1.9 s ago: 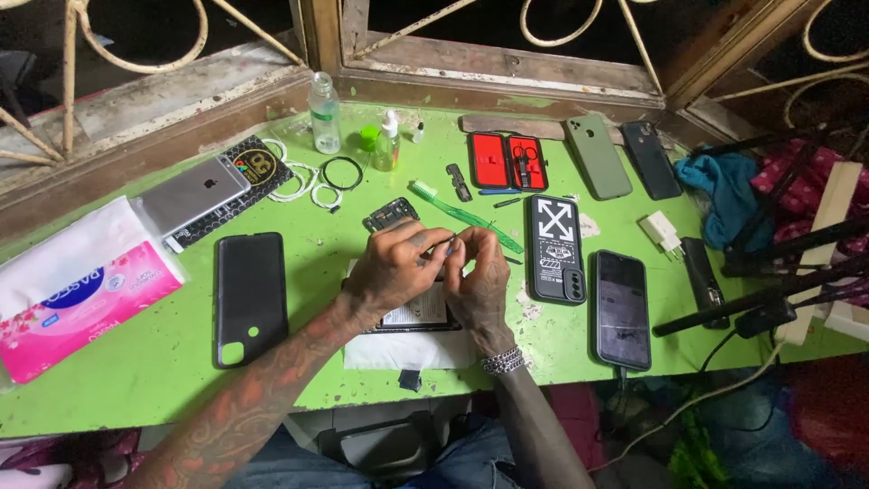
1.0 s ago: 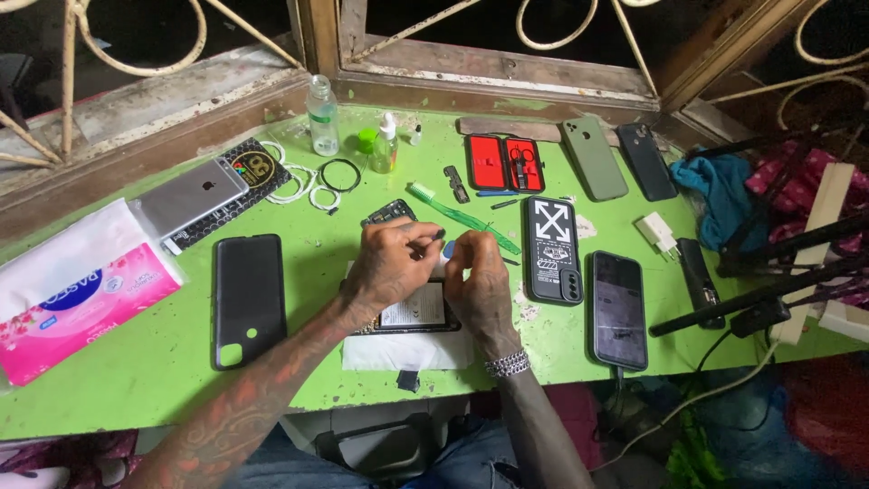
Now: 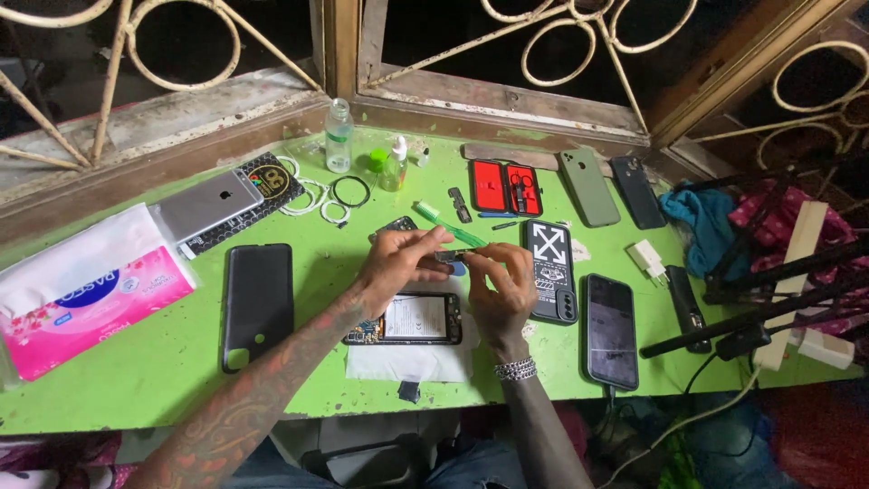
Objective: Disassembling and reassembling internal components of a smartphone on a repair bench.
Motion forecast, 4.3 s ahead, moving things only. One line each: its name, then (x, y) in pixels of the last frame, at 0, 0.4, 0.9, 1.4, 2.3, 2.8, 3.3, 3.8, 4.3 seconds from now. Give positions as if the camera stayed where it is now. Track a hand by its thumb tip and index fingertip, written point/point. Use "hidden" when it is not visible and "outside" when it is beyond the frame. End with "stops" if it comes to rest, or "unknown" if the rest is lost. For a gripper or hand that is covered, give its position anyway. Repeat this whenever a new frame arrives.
green toothbrush: (459, 232) (459, 232) (459, 232) (459, 232) (452, 228) (461, 214) (452, 215) (454, 225) (454, 224)
small clear plastic bottle: (338, 136) (338, 136) (338, 136) (338, 136) (338, 136) (330, 134) (376, 182) (396, 188) (395, 185)
narrow black phone circuit board: (445, 255) (452, 252) (422, 273) (420, 279) stops
thin black repair tool: (464, 251) (471, 252) (494, 275) (496, 275) hidden hidden hidden hidden hidden
left hand: (446, 228)/(450, 237) (441, 249)/(441, 236) (406, 255)/(411, 247) (400, 269)/(405, 268) (341, 161)/(307, 122) (345, 157)/(323, 134) (368, 198)/(374, 167) (377, 196)/(393, 171) (378, 195)/(393, 168)
right hand: (474, 252)/(467, 257) (474, 254)/(469, 258) (505, 287)/(509, 283) (504, 289)/(508, 287) (470, 241)/(472, 234) (471, 228)/(469, 218) (449, 241)/(459, 219) stops

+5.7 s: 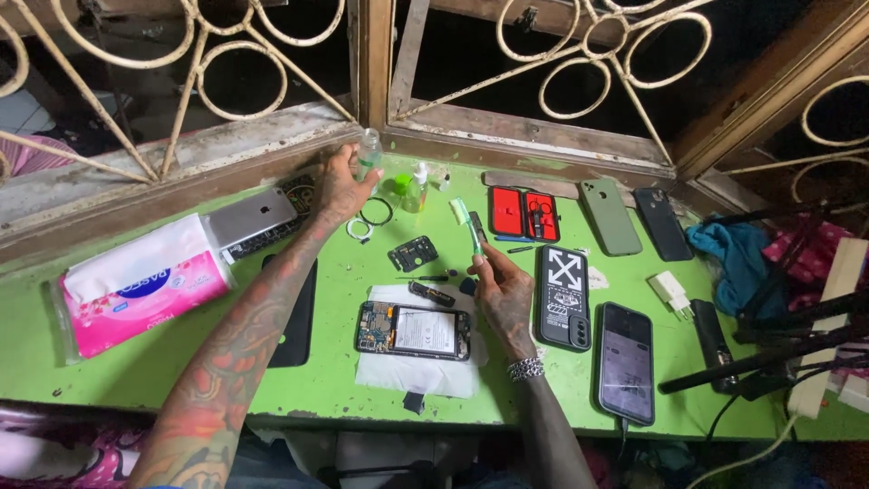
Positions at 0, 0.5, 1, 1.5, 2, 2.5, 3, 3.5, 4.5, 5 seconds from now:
green toothbrush: (474, 239) (480, 238) (477, 242) (479, 241) (470, 282) (467, 283) (469, 281) (473, 281) (473, 278) (465, 284)
narrow black phone circuit board: (432, 293) (432, 293) (433, 296) (438, 296) (416, 266) stops
left hand: (380, 173)/(361, 151) (365, 185)/(343, 164) (415, 290)/(417, 278) (423, 294)/(423, 291) (406, 282)/(405, 274) stops
right hand: (476, 259)/(478, 245) (483, 261)/(488, 244) (483, 265)/(484, 249) (483, 264)/(485, 249) (475, 300)/(474, 284) (477, 299)/(476, 283) (479, 298)/(479, 281) stops

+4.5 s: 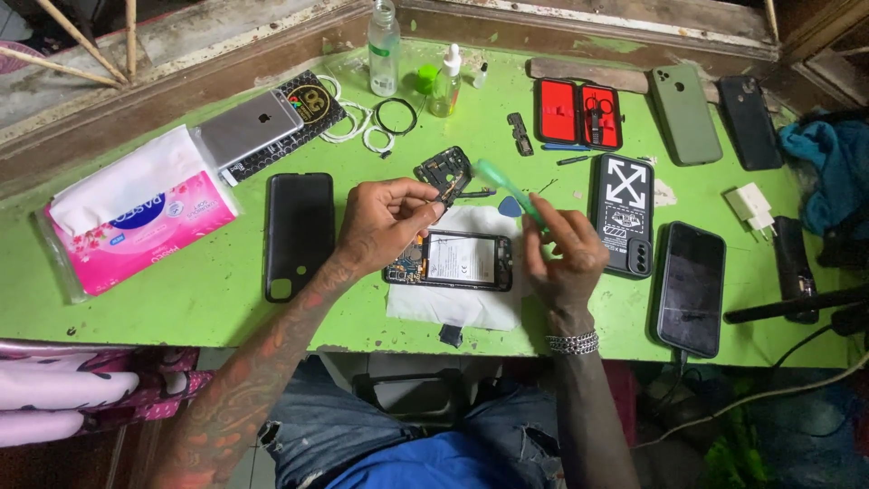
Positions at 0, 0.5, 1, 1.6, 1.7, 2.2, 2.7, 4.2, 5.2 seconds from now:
green toothbrush: (517, 198) (507, 206) (505, 205) (515, 199) (514, 201) (520, 191) (512, 199) (485, 194) (496, 193)
left hand: (437, 209)/(438, 196) (436, 209)/(438, 197) (435, 208)/(436, 195) (433, 204)/(432, 191) (432, 203)/(432, 191) (434, 209)/(438, 198) (437, 216)/(441, 202) (450, 209)/(451, 187) (433, 195)/(433, 178)
right hand: (533, 218)/(534, 199) (531, 219)/(527, 201) (527, 221)/(527, 204) (535, 218)/(537, 200) (534, 220)/(536, 202) (533, 217)/(537, 199) (524, 220)/(527, 202) (478, 211)/(480, 203) (507, 203)/(505, 191)

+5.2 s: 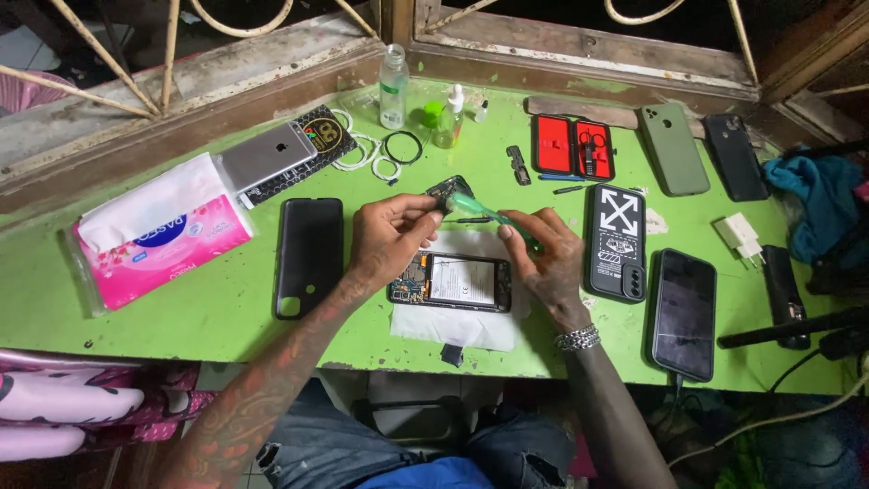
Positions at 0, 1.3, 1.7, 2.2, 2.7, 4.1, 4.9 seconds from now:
green toothbrush: (496, 219) (492, 228) (515, 209) (519, 209) (517, 212) (494, 226) (513, 218)
right hand: (506, 228)/(504, 217) (500, 237)/(500, 226) (524, 223)/(524, 213) (532, 219)/(531, 208) (526, 221)/(527, 211) (506, 236)/(509, 222) (528, 227)/(533, 215)

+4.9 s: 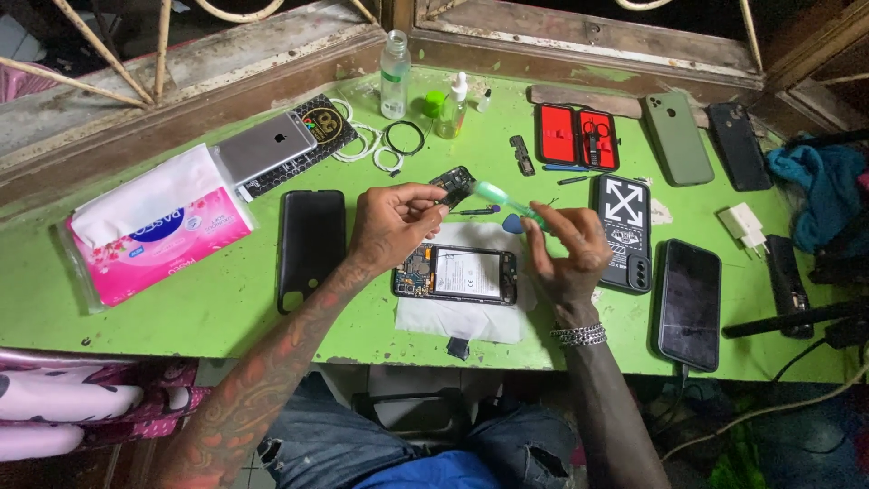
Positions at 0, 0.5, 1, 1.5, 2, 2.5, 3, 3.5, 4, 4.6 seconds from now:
green toothbrush: (519, 209) (540, 196) (515, 208) (496, 228) (512, 223) (512, 209) (498, 213) stops
narrow black phone circuit board: (451, 198) (450, 203) (458, 203) (458, 216) (474, 233) (447, 181) stops
left hand: (441, 213)/(443, 195) (441, 215)/(447, 198) (454, 218)/(455, 203) (469, 232)/(464, 216) (467, 240)/(471, 231) (438, 198)/(442, 191) stops
right hand: (534, 219)/(538, 206) (549, 207)/(554, 196) (506, 221)/(514, 209) (478, 235)/(485, 226) (501, 229)/(507, 229) (522, 217)/(520, 206) (507, 222)/(509, 209) (510, 221)/(509, 209) stops

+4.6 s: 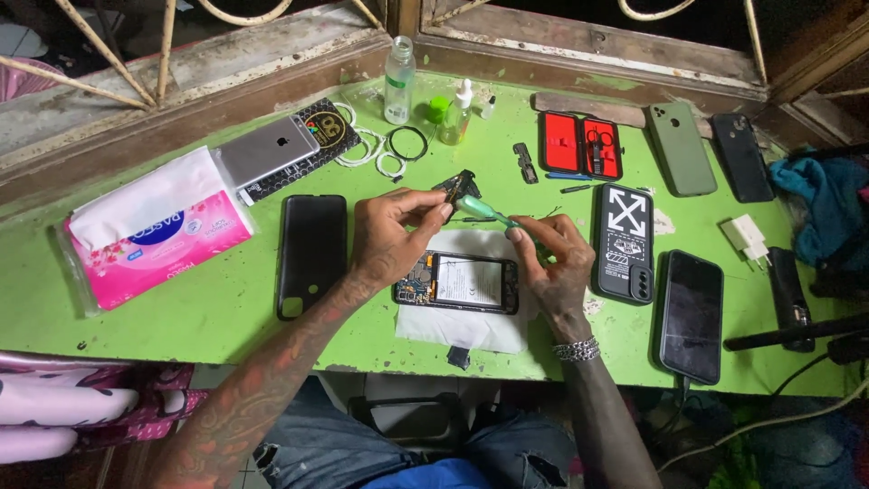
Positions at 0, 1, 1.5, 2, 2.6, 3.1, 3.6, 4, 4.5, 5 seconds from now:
green toothbrush: (505, 223) (503, 222) (504, 224) (514, 223) (503, 226) (505, 224) (544, 213) (522, 250) (519, 239) (551, 198)
narrow black phone circuit board: (458, 189) (453, 189) (453, 190) (449, 187) (453, 192) (455, 193) (476, 230) (472, 237) (470, 232) (436, 204)
left hand: (444, 207)/(446, 192) (443, 207)/(445, 194) (445, 212)/(446, 196) (440, 208)/(441, 195) (443, 214)/(444, 199) (445, 209)/(449, 193) (459, 222)/(470, 216) (455, 226)/(471, 227) (452, 220)/(465, 219) (429, 198)/(434, 193)
right hand: (518, 232)/(517, 220) (519, 231)/(519, 218) (516, 233)/(517, 220) (525, 233)/(529, 219) (513, 237)/(517, 222) (520, 233)/(520, 222) (552, 220)/(551, 212) (522, 251)/(516, 244) (520, 240)/(516, 236) (553, 217)/(564, 210)

